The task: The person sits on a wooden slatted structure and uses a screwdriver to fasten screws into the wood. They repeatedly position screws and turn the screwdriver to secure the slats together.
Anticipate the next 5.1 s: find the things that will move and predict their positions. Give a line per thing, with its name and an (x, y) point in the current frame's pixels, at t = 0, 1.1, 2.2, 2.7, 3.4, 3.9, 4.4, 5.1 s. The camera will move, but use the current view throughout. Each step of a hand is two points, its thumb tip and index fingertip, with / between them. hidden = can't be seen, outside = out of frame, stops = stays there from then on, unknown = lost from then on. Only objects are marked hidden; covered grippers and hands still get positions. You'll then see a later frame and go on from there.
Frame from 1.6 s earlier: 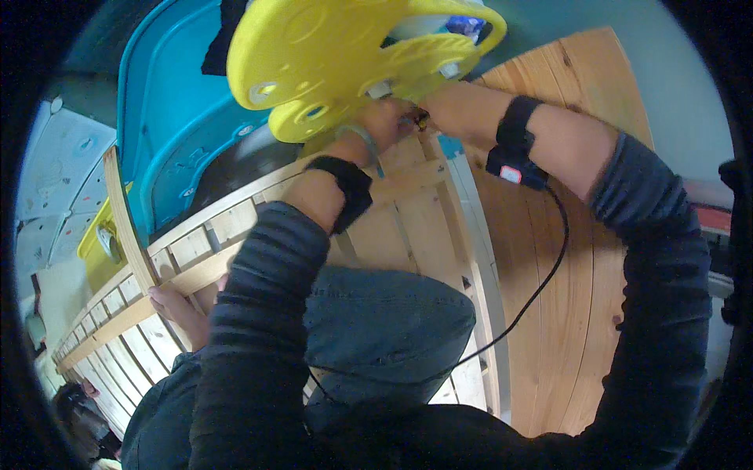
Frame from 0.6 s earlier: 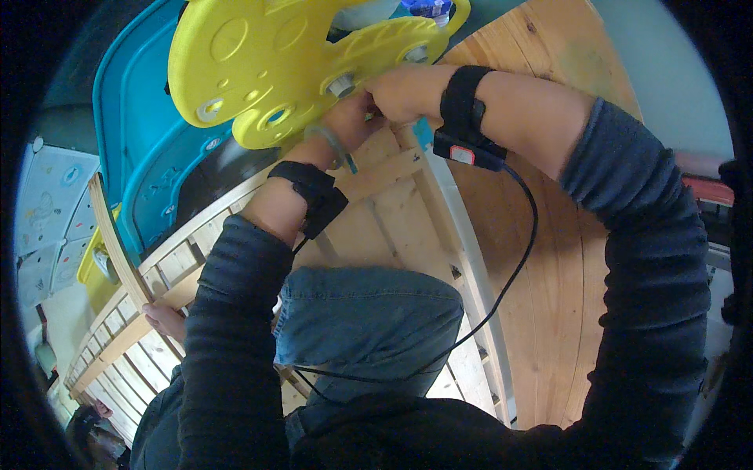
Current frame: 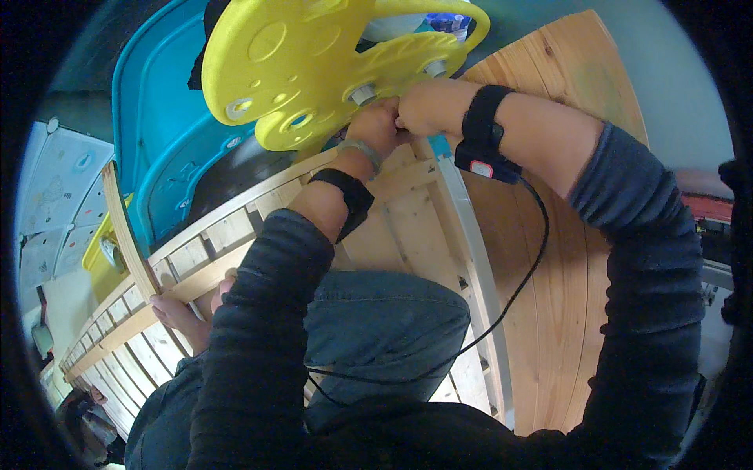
yellow and black screwdriver: hidden (396, 124) (379, 124) (384, 127) (389, 105) (399, 115) (377, 147) (394, 168)
left hand: (407, 137)/(403, 115) (401, 130)/(401, 117) (385, 132)/(380, 127) (387, 138)/(382, 140) (390, 141)/(386, 139) (378, 145)/(374, 139) (195, 298)/(198, 291) (89, 438)/(87, 434)
right hand: (416, 127)/(417, 123) (417, 128)/(418, 126) (390, 117)/(392, 113) (401, 120)/(403, 114) (374, 91)/(392, 69) (388, 100)/(406, 84) (395, 144)/(402, 121) (411, 156)/(420, 156)

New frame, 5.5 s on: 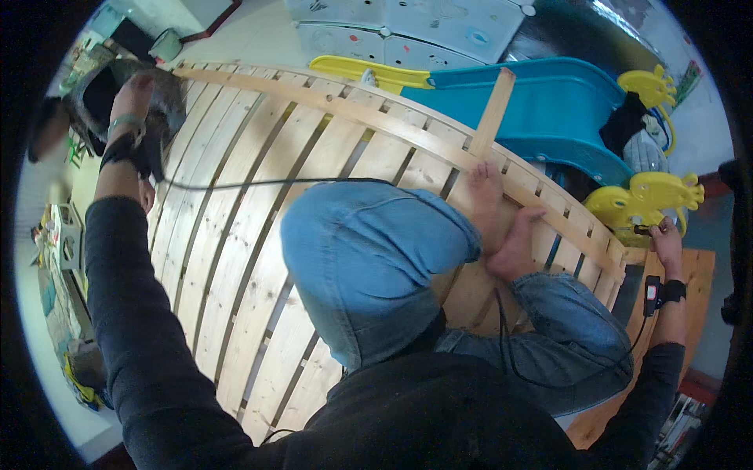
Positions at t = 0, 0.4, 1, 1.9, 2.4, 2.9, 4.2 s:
yellow and black screwdriver: (641, 230) (651, 214) (665, 219) (667, 265) (658, 266) (644, 266) (640, 257)
left hand: (146, 87)/(143, 85) (126, 274)/(123, 265) (212, 225)/(207, 224) (179, 197)/(180, 200) (320, 371)/(284, 343) (295, 340)/(290, 330) (591, 294)/(595, 292)
right hand: (654, 226)/(658, 231) (664, 206)/(667, 209) (681, 210)/(681, 212) (684, 260)/(683, 258) (692, 193)/(694, 189) (666, 251)/(666, 258) (644, 259)/(647, 257)

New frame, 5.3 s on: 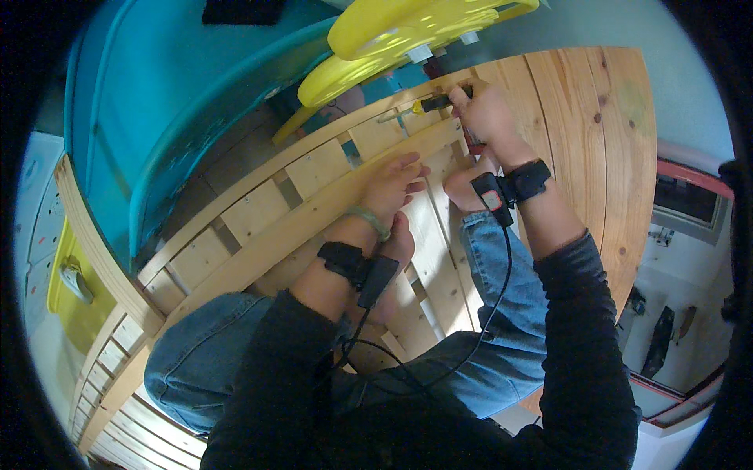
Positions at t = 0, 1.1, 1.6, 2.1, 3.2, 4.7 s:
yellow and black screwdriver: (431, 105) (418, 114) (421, 114) (425, 114) (420, 107) (418, 102)
left hand: (416, 164)/(419, 156) (422, 196)/(419, 180) (421, 191)/(419, 176) (422, 189)/(419, 171) (441, 213)/(443, 194) (372, 304)/(391, 235)
right hand: (446, 86)/(456, 90) (432, 118)/(439, 103) (436, 123)/(432, 105) (446, 121)/(450, 107) (423, 88)/(443, 99) (431, 90)/(435, 80)

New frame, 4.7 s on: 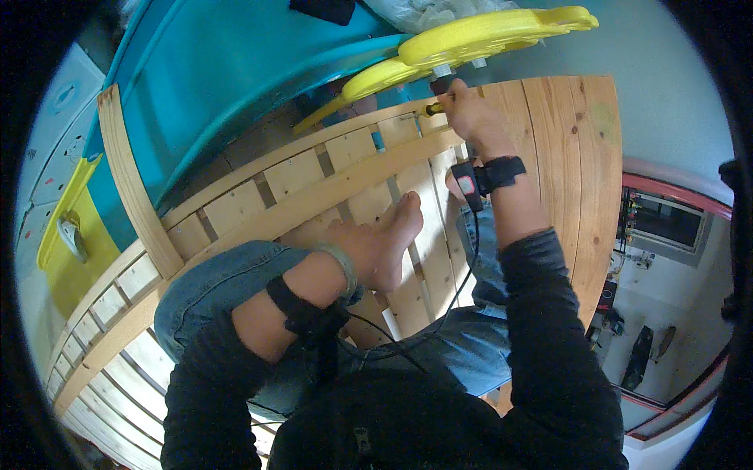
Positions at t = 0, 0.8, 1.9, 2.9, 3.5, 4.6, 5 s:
left hand: (389, 262)/(408, 206) (383, 274)/(405, 209) (375, 275)/(401, 210) (403, 178)/(402, 147) (446, 90)/(450, 85) (444, 115)/(436, 95) (432, 117)/(432, 97)
right hand: (446, 100)/(449, 93) (458, 133)/(450, 117) (452, 101)/(457, 98) (477, 95)/(457, 82) (479, 93)/(445, 73) (454, 107)/(460, 98) (448, 106)/(451, 97)

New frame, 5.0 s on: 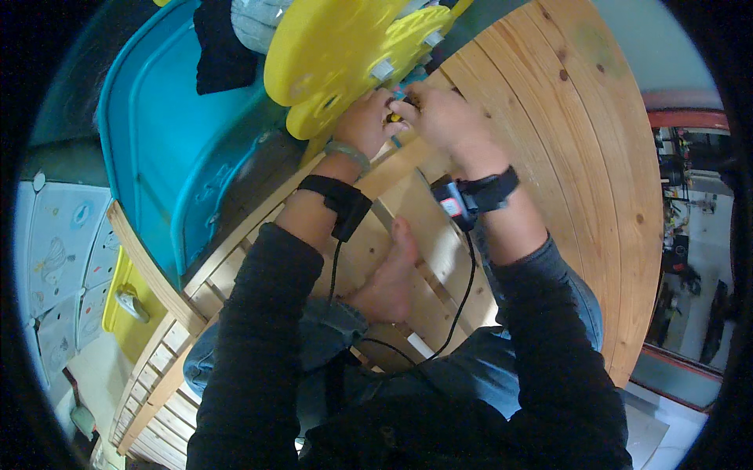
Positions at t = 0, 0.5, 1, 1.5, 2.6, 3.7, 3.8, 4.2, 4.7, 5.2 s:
yellow and black screwdriver: (398, 113) (386, 109) (389, 123) (375, 125) (494, 140) (472, 168) (434, 188) (344, 180) (367, 176) (356, 176)
left hand: (399, 124)/(392, 102) (390, 128)/(386, 111) (391, 134)/(391, 117) (360, 137)/(364, 127) (370, 133)/(369, 128) (387, 269)/(385, 268) (400, 292)/(400, 292) (370, 201)/(390, 206) (352, 171)/(377, 185) (345, 174)/(365, 186)
right hand: (399, 110)/(404, 97) (390, 109)/(397, 99) (378, 100)/(390, 100) (365, 118)/(366, 109) (519, 138)/(514, 132) (469, 142)/(488, 136) (437, 159)/(459, 145) (357, 176)/(371, 155) (370, 183)/(384, 166) (365, 187)/(362, 166)

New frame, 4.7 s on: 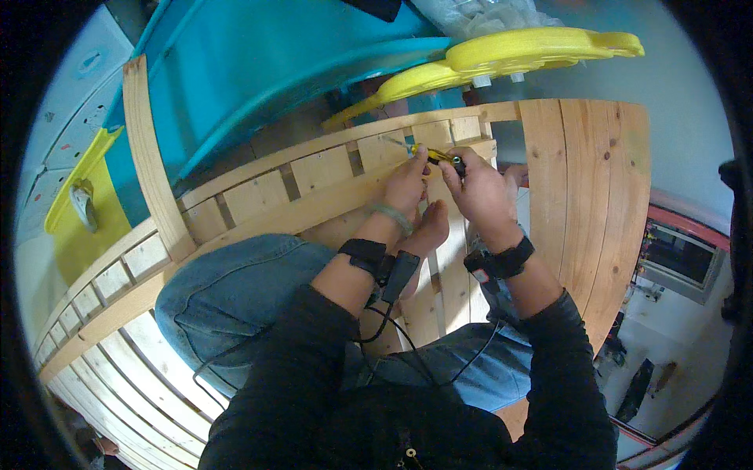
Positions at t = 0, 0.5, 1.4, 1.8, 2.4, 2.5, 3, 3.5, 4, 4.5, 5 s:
yellow and black screwdriver: (433, 156) (429, 153) (421, 134) (419, 135) (432, 142) (435, 143) (430, 138) (429, 141) (425, 136) (418, 130) (419, 123)
left hand: (418, 146)/(430, 168) (413, 146)/(426, 165) (414, 138)/(431, 143) (408, 138)/(420, 148) (422, 134)/(431, 159) (424, 136)/(431, 160) (414, 136)/(431, 152) (413, 137)/(431, 154) (407, 131)/(423, 153) (396, 132)/(426, 146) (404, 115)/(418, 138)
right hand: (444, 164)/(456, 155) (441, 166)/(446, 147) (431, 134)/(457, 142) (430, 145)/(448, 132) (443, 134)/(444, 158) (450, 134)/(444, 156) (437, 140)/(453, 145) (437, 145)/(451, 146) (431, 136)/(449, 140) (423, 129)/(433, 143) (417, 120)/(432, 108)

